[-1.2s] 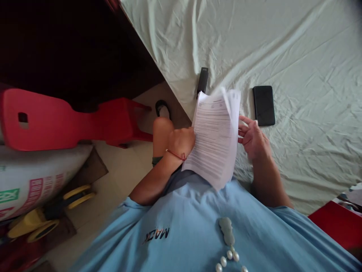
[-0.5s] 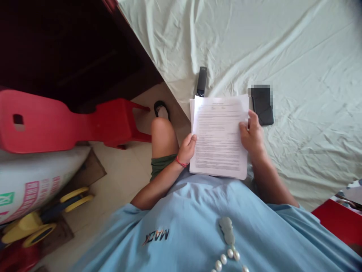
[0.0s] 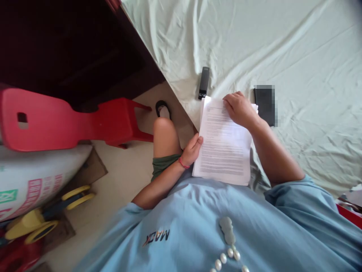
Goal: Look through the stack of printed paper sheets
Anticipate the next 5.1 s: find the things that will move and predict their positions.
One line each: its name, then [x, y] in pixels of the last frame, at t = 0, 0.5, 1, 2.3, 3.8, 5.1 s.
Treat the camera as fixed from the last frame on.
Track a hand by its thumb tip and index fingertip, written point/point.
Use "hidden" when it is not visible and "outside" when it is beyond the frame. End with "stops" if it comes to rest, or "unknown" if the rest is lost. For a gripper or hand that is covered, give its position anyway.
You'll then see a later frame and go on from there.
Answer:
left hand: [203, 137]/[204, 142] [207, 118]/[210, 117] [214, 119]/[214, 123] [209, 123]/[207, 117] [193, 114]/[202, 113] [190, 114]/[204, 115]
right hand: [223, 100]/[220, 106] [217, 104]/[209, 102] [218, 105]/[206, 99] [241, 112]/[250, 102] [246, 118]/[248, 122] unknown

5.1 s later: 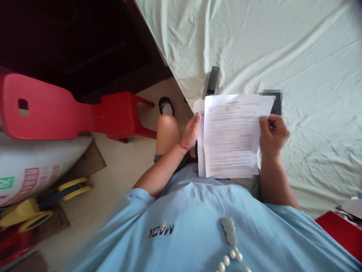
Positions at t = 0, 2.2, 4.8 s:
stack of printed paper sheets: [232, 137] [235, 132] [225, 134]
left hand: [197, 114]/[210, 116] [218, 120]/[222, 122] [205, 111]/[205, 117]

